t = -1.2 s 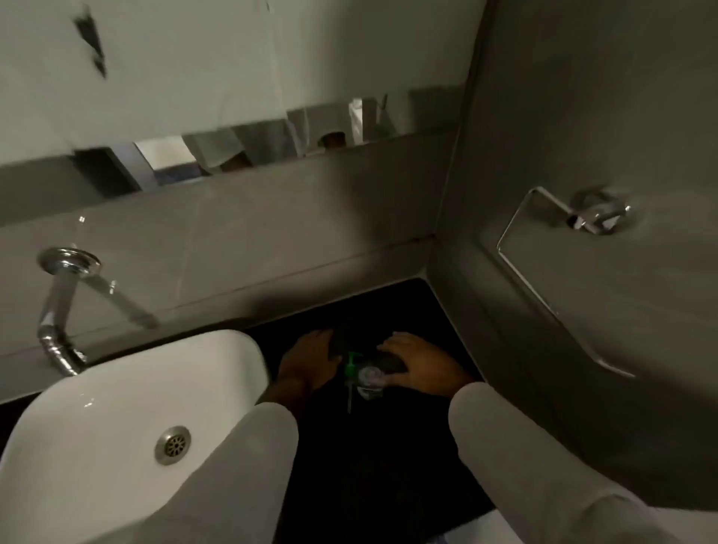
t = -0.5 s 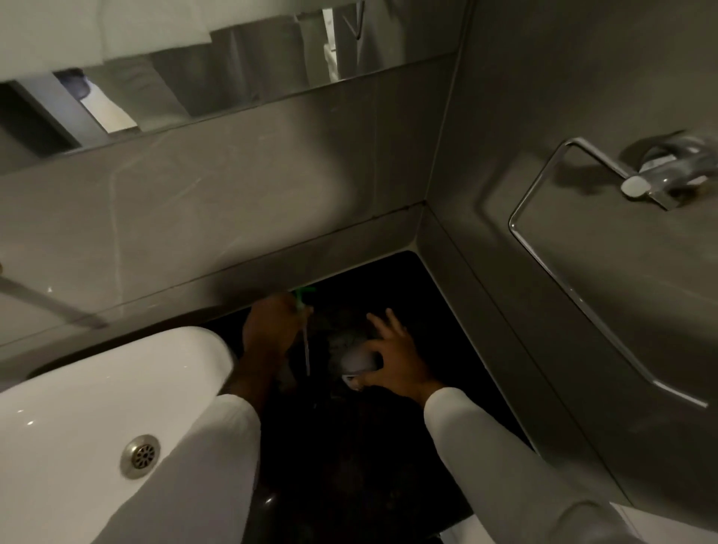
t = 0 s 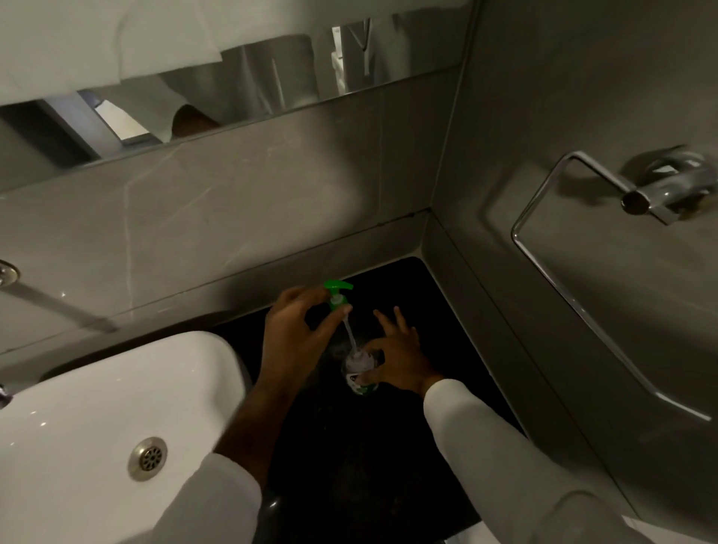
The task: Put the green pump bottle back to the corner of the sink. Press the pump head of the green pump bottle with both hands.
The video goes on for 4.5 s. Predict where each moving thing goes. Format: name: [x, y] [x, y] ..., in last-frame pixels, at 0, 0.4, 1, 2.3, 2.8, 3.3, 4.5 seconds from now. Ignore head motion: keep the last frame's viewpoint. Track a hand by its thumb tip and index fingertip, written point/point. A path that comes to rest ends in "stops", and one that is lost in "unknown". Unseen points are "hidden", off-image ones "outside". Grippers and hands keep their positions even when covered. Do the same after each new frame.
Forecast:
green pump head with dip tube: [338, 297] [355, 341] [359, 344] [365, 354] [367, 356] [362, 355] [361, 385]
left hand: [344, 311]/[331, 295] [355, 353]/[357, 342] [358, 363]/[347, 323] [357, 366]/[356, 340] [358, 368]/[359, 353] [367, 372]/[372, 336] [363, 375]/[354, 375]
right hand: [357, 378]/[363, 361] [357, 376]/[362, 356] [358, 374]/[365, 346] [364, 380]/[370, 348] [366, 380]/[370, 360] [365, 384]/[369, 351] [360, 396]/[366, 372]

